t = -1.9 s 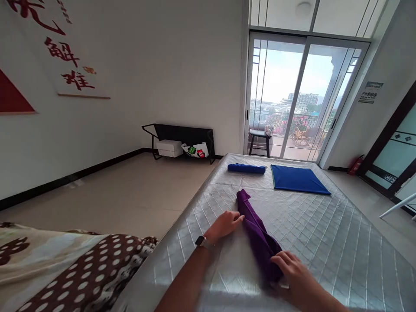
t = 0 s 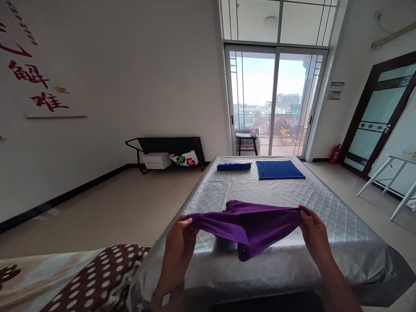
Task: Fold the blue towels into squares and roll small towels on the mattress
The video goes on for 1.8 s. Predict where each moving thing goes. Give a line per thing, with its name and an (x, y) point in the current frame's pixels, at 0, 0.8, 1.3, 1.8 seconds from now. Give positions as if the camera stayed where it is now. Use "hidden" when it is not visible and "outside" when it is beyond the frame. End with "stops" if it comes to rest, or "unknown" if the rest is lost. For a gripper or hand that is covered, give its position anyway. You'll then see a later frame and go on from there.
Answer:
purple towel: (247, 225) (251, 212) (252, 207) (264, 189)

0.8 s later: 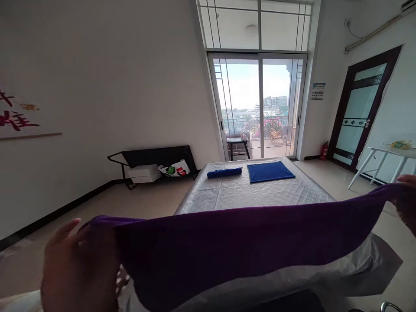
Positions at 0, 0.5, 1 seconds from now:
purple towel: (239, 217) (242, 212) (251, 192)

